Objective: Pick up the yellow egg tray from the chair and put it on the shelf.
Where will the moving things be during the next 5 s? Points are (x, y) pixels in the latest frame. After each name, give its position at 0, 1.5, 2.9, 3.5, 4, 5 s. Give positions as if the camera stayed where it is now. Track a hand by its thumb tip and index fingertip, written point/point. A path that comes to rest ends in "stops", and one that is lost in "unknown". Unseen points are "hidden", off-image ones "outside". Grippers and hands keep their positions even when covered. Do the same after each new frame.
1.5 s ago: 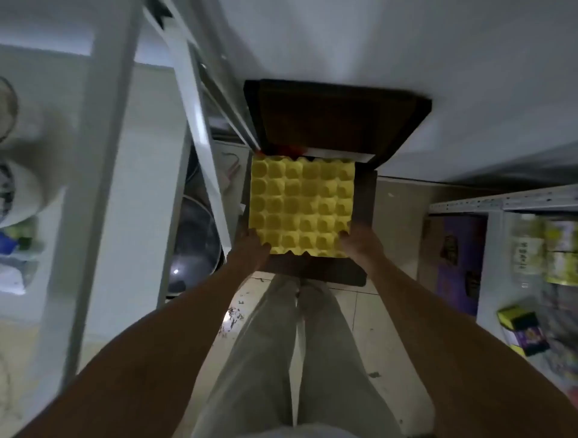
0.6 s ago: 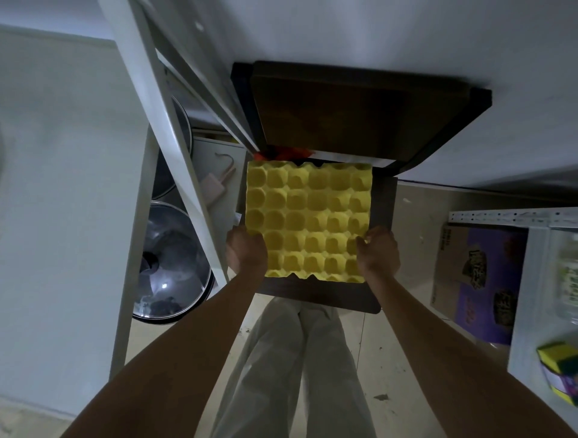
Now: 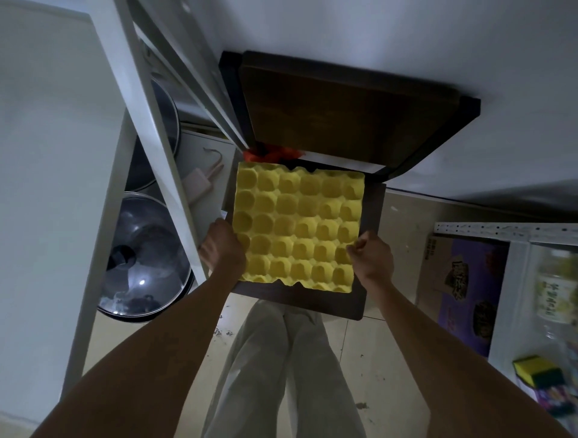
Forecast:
yellow egg tray: (297, 227) (336, 261) outside outside outside outside
left hand: (227, 233)/(227, 234) (242, 269)/(249, 271) outside outside outside outside
right hand: (350, 244)/(356, 247) (400, 318)/(392, 308) outside outside outside outside

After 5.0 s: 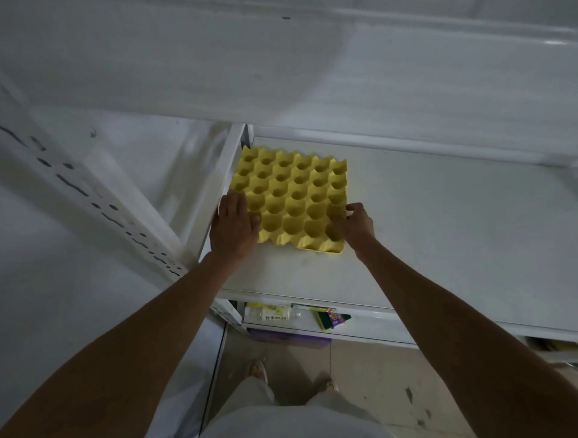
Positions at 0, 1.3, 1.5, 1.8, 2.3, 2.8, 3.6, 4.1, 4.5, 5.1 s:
left hand: (255, 217)/(240, 198) (257, 226)/(237, 208) (262, 256)/(234, 239) (264, 426)/(224, 415) outside outside outside outside outside outside
right hand: (335, 212)/(346, 208) (355, 201)/(353, 207) (351, 207)/(352, 197) (325, 326)/(305, 304) outside outside outside outside outside outside/(520, 436)

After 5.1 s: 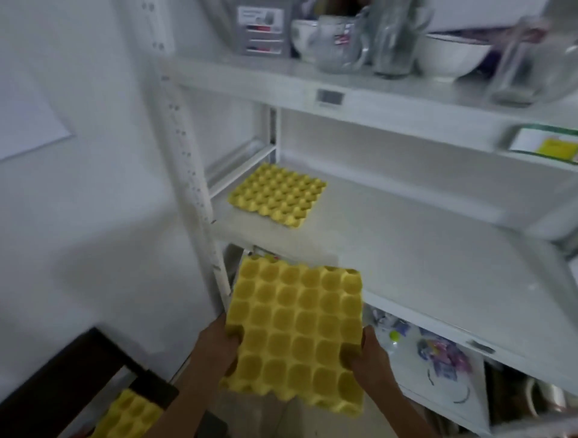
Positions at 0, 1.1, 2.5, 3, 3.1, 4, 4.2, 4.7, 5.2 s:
yellow egg tray: (296, 330) (366, 211) (356, 181) (353, 225) stops
yellow egg tray: (129, 416) (129, 416) (129, 416) (129, 416) (129, 416) outside outside outside outside
left hand: (235, 331)/(236, 326) (299, 215)/(301, 198) (299, 207)/(299, 193) (237, 384)/(207, 369) outside/(181, 435) outside outside outside outside
right hand: (350, 358)/(356, 345) (368, 242)/(380, 228) (343, 204)/(350, 192) (268, 324)/(253, 304) (254, 361)/(239, 340) (153, 429)/(156, 423) (153, 417)/(159, 405) (161, 418)/(167, 412) (164, 413)/(167, 408)

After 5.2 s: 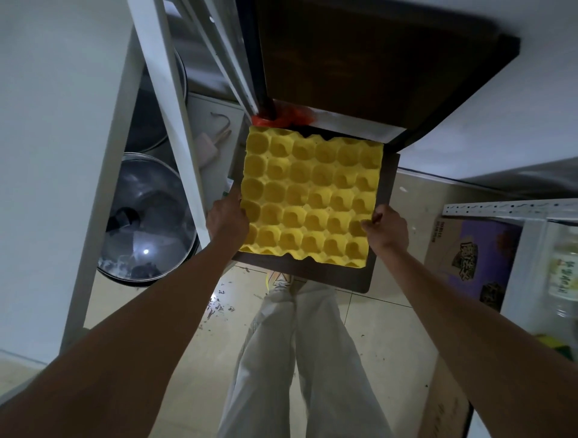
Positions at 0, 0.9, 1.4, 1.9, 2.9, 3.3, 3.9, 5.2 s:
yellow egg tray: (310, 197) (353, 256) (318, 246) (387, 233) (307, 202) (361, 234) outside hidden
left hand: (236, 208)/(240, 193) (249, 235)/(251, 236) (221, 247)/(222, 250) (308, 213)/(307, 207) (229, 214)/(231, 210) (261, 217)/(263, 217) outside outside
right hand: (365, 221)/(371, 221) (414, 299)/(426, 289) (391, 281)/(397, 276) (422, 278)/(424, 276) (370, 224)/(375, 211) (429, 278)/(430, 272) outside outside

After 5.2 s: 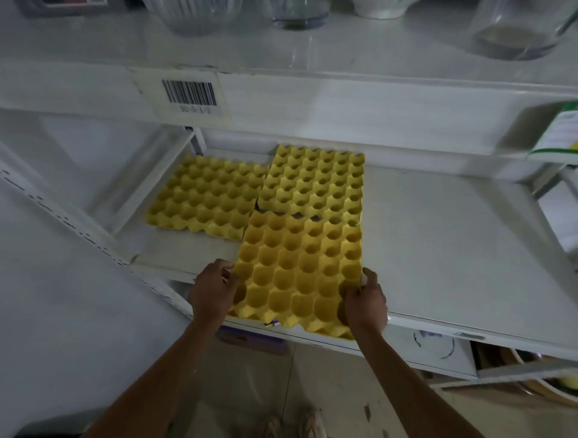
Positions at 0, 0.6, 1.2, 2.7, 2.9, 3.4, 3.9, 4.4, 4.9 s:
yellow egg tray: (298, 270) (288, 265) (336, 294) stops
yellow egg tray: outside outside outside outside outside outside outside (190, 430) (300, 402)
left hand: (239, 272)/(233, 265) (236, 267)/(230, 260) (203, 322)/(184, 313) outside outside outside outside outside outside
right hand: (355, 287)/(363, 270) (347, 283)/(356, 269) (305, 289)/(303, 258) outside outside outside outside (218, 436)/(217, 418) outside/(381, 434)

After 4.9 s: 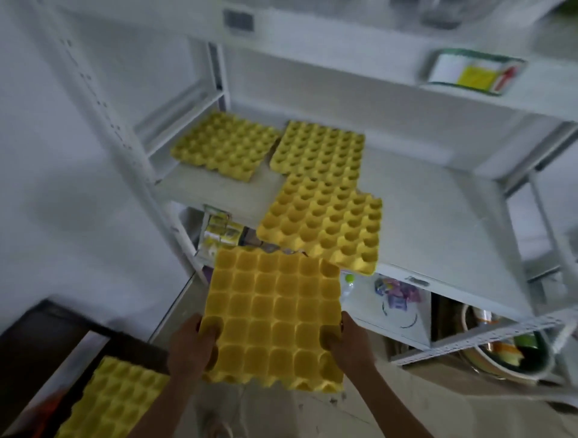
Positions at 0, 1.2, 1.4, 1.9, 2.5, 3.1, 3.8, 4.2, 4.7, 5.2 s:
yellow egg tray: (323, 221) (323, 221) (323, 221) (323, 221) (307, 217) (292, 202) (285, 201) (286, 202) (301, 225) hidden
yellow egg tray: (273, 316) (241, 322) (235, 327) (298, 303) (443, 245) (415, 195) (401, 170) (402, 168) (415, 208) hidden
left hand: (213, 325)/(209, 335) (174, 323)/(169, 331) (170, 334)/(167, 343) (244, 304)/(234, 323) (324, 238)/(326, 221) (309, 225)/(312, 203) (301, 223)/(304, 202) (308, 214)/(306, 199) (201, 407)/(169, 390) outside
right hand: (326, 338)/(330, 325) (299, 331)/(295, 322) (297, 338)/(296, 330) (380, 344)/(374, 323) (483, 274)/(485, 269) (449, 211)/(457, 212) (400, 192)/(403, 181) (392, 182)/(398, 165) (252, 323)/(238, 295) (142, 403)/(146, 390)

